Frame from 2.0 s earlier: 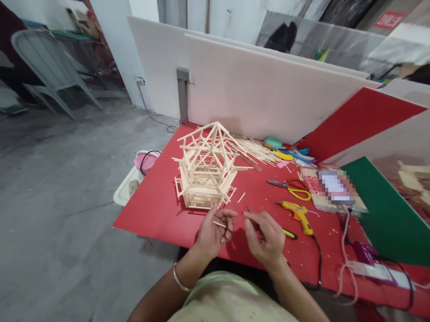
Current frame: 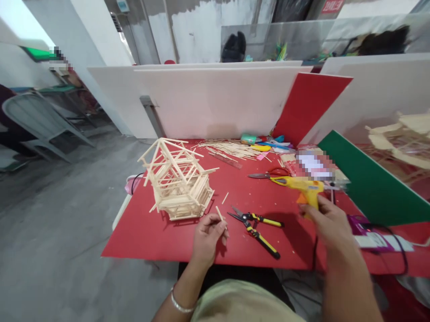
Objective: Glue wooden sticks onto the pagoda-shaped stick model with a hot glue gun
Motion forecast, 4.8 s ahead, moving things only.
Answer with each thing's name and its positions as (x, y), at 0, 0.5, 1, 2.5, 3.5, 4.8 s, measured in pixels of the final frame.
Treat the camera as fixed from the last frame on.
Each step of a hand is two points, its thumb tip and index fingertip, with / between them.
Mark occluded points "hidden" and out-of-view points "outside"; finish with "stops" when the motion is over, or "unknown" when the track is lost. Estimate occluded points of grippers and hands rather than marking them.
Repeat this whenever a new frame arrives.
yellow hot glue gun: (304, 187) (270, 183) (254, 165) (215, 180) stops
short wooden stick: (221, 217) (205, 224) (213, 218) (191, 213) stops
left hand: (225, 223)/(223, 224) (206, 226)/(208, 227) (217, 223)/(215, 228) (193, 216)/(193, 221) (192, 212)/(192, 217) (192, 211)/(192, 216)
right hand: (299, 206)/(299, 203) (264, 200)/(267, 195) (253, 184)/(256, 179) (219, 188)/(223, 185) stops

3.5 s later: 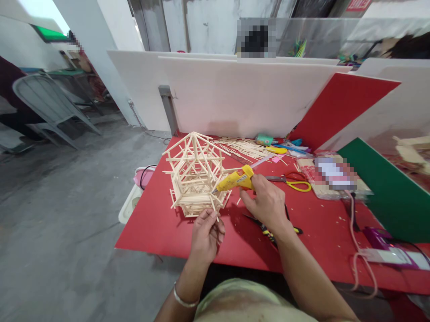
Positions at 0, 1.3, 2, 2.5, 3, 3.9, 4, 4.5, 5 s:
yellow hot glue gun: (239, 179) (237, 179) (239, 181) (243, 182) (245, 184) (239, 181) (240, 181) (246, 184) (249, 187)
right hand: (245, 188)/(249, 185) (245, 187)/(248, 183) (247, 189)/(250, 184) (250, 190)/(252, 187) (252, 192)/(255, 190) (248, 189)/(250, 186) (248, 189)/(250, 187) (254, 193)/(256, 191) (257, 196)/(259, 196)

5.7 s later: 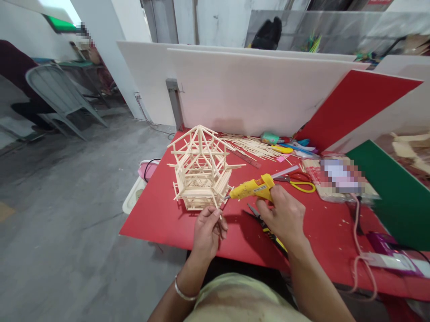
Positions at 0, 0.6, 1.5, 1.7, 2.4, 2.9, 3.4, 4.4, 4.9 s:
yellow hot glue gun: (256, 188) (284, 189) (291, 204) stops
short wooden stick: (217, 207) (217, 208) (226, 204) (227, 204) (223, 196) stops
left hand: (219, 209)/(216, 213) (224, 216)/(219, 219) (231, 210)/(231, 217) (230, 207)/(232, 218) (218, 202)/(224, 205) (218, 204)/(221, 214) (207, 201)/(215, 185) (208, 198)/(218, 188) (209, 198)/(218, 188)
right hand: (263, 196)/(267, 199) (279, 200)/(290, 195) (241, 221)/(237, 215) (241, 217)/(236, 212) (232, 206)/(230, 203) (231, 206)/(228, 202) (232, 205)/(228, 202) (232, 205)/(229, 201) (232, 206)/(231, 198)

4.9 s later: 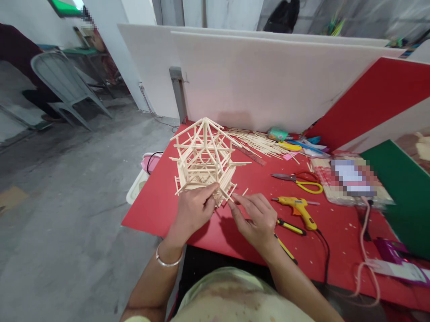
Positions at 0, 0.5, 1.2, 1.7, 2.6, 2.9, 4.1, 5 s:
short wooden stick: (225, 193) (226, 193) (226, 193) (226, 193) (225, 193) (240, 164) stops
left hand: (209, 196)/(219, 186) (210, 196)/(219, 186) (210, 196)/(220, 185) (210, 195)/(219, 185) (208, 195)/(217, 183) (205, 201)/(209, 193) (198, 202)/(196, 194) (213, 219)/(213, 208)
right hand: (233, 205)/(233, 197) (232, 206)/(233, 196) (233, 206)/(233, 196) (233, 207)/(232, 198) (233, 206)/(233, 196) (235, 210)/(239, 196) (225, 192)/(224, 191) (240, 190)/(235, 186)

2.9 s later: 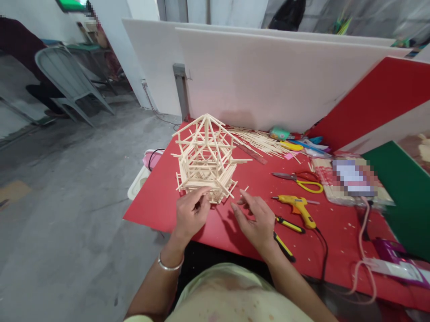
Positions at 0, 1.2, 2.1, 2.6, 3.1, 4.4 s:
left hand: (206, 196)/(211, 188) (199, 197)/(197, 190) (214, 215)/(214, 203) (235, 228)/(240, 221) (249, 227)/(254, 221) (242, 232)/(247, 229)
right hand: (236, 205)/(239, 192) (226, 189)/(225, 188) (240, 187)/(236, 183) (260, 213)/(254, 209) (292, 225)/(284, 222) (305, 207)/(305, 202)

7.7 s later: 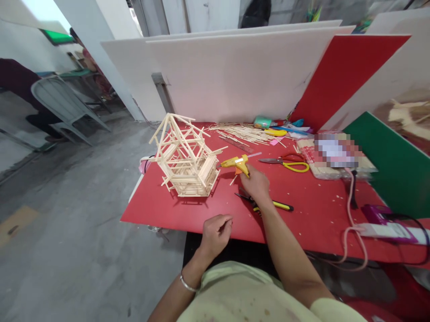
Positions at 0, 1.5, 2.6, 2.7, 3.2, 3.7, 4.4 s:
yellow hot glue gun: (238, 163) (235, 164) (237, 167) (239, 167) (247, 158) (240, 156) (271, 173)
right hand: (245, 174)/(244, 167) (243, 175)/(243, 164) (246, 176)/(245, 171) (246, 177)/(245, 171) (251, 171)/(251, 165) (246, 169)/(245, 164) (276, 185)/(276, 179)

